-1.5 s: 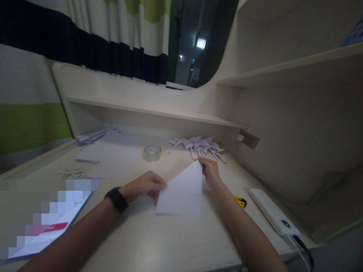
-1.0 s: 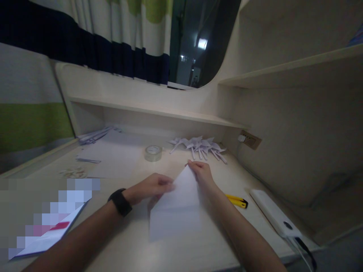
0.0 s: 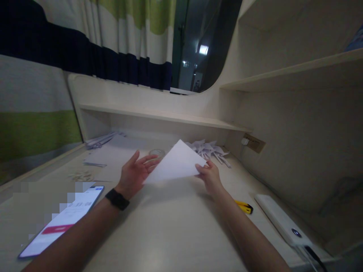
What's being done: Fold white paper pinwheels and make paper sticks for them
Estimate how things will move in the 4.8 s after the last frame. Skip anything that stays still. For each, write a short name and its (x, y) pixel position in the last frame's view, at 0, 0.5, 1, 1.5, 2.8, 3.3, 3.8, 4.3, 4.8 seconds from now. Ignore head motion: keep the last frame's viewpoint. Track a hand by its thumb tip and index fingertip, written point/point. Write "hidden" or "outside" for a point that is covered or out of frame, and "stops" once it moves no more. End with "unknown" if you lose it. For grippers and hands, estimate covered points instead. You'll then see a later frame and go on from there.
folded white paper sheet: (177, 162) (170, 181) (169, 183) (168, 184) (166, 191) (173, 203) (173, 204) (179, 198) (179, 199)
left hand: (146, 152)/(158, 157) (167, 174)/(166, 178) (165, 176)/(163, 181) (164, 177)/(163, 181) (160, 175)/(161, 177) (172, 188)/(172, 188) (175, 186)/(177, 176) (174, 182)/(179, 176) (174, 183)/(179, 178)
right hand: (196, 165)/(200, 161) (185, 176)/(184, 175) (187, 178)/(186, 180) (188, 179)/(186, 178) (188, 185)/(183, 180) (186, 183)/(182, 184) (179, 192)/(180, 193) (179, 180)/(180, 182) (179, 179)/(179, 181)

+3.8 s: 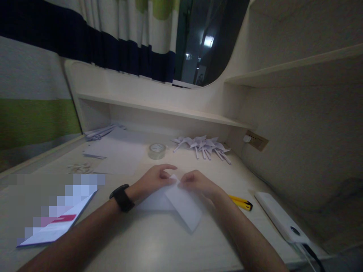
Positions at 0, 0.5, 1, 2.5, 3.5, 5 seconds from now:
folded white paper sheet: (173, 199) (179, 192) (179, 194) (170, 202) (162, 194) (160, 199)
left hand: (176, 181)/(178, 171) (175, 177)/(179, 171) (174, 178)/(180, 173) (173, 179)/(168, 187) (166, 172)/(157, 179) (170, 178)/(171, 179)
right hand: (179, 187)/(181, 188) (180, 175)/(180, 177) (180, 174)/(180, 176) (172, 189)/(175, 192) (180, 188)/(180, 189) (176, 187)/(176, 188)

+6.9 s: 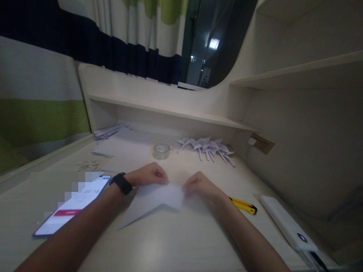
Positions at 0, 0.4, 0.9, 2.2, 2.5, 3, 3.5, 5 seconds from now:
folded white paper sheet: (155, 198) (160, 190) (167, 196) (169, 205) (162, 198) (165, 197) (175, 191) (172, 190)
left hand: (168, 183)/(165, 187) (170, 176)/(167, 182) (172, 179)/(169, 184) (177, 187)/(175, 191) (169, 181)/(166, 186) (171, 181)/(168, 186) (163, 175)/(160, 180) (174, 188)/(175, 177)
right hand: (184, 191)/(183, 191) (183, 176)/(180, 173) (183, 177)/(185, 179) (182, 189)/(182, 190) (189, 188)/(188, 189) (180, 183)/(181, 187) (188, 182)/(191, 186) (175, 202)/(175, 183)

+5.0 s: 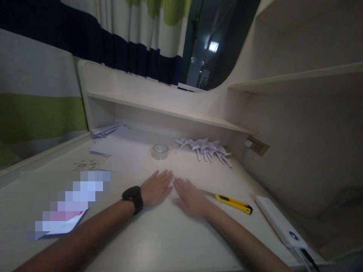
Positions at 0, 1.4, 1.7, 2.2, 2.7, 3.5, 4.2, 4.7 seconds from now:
yellow utility knife: (231, 202) (231, 202) (231, 202) (231, 202) (231, 202) (222, 197) (220, 191) (202, 191)
left hand: (172, 188)/(174, 177) (151, 208)/(164, 195) (138, 226)/(154, 205) (139, 232)/(152, 208) (164, 194)/(167, 180) (170, 198)/(172, 180) (165, 194)/(172, 190) (174, 193)/(178, 181)
right hand: (174, 202)/(174, 183) (177, 200)/(173, 187) (185, 197)/(178, 187) (168, 202)/(166, 185) (169, 200)/(169, 184) (222, 201)/(219, 195) (221, 195)/(218, 191) (205, 194)/(202, 191)

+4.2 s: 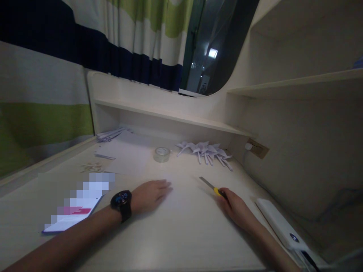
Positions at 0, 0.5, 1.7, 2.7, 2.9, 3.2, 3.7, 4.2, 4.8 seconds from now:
folded white paper sheet: (170, 192) (178, 191) (178, 195) (181, 194) (181, 195) (181, 195) (180, 194) (178, 196) (175, 196)
yellow utility knife: (220, 193) (202, 192) (186, 206) (190, 196) (190, 198) (190, 201) (190, 199) stops
left hand: (167, 195)/(174, 191) (175, 195)/(179, 183) (174, 190)/(171, 190) (182, 191)/(188, 186) (182, 192)/(188, 187) unknown
right hand: (221, 197)/(218, 193) (206, 196)/(203, 192) (189, 212)/(190, 212) (192, 201)/(188, 197) (193, 203)/(190, 201) (195, 207)/(192, 205) (194, 202)/(189, 200) stops

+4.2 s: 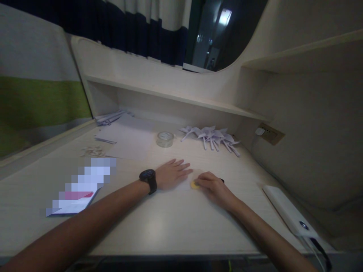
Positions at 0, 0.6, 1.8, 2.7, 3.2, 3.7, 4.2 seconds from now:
folded white paper sheet: (183, 184) (182, 184) hidden (189, 187) (188, 189) (191, 192) (193, 193)
yellow utility knife: (195, 184) (195, 184) (216, 191) (222, 215) (205, 198) (208, 194) (207, 195)
right hand: (200, 186)/(193, 184) (201, 187)/(193, 183) (220, 193)/(213, 190) (229, 227)/(215, 210) (214, 208)/(203, 199) (217, 203)/(209, 199) (217, 202)/(210, 198)

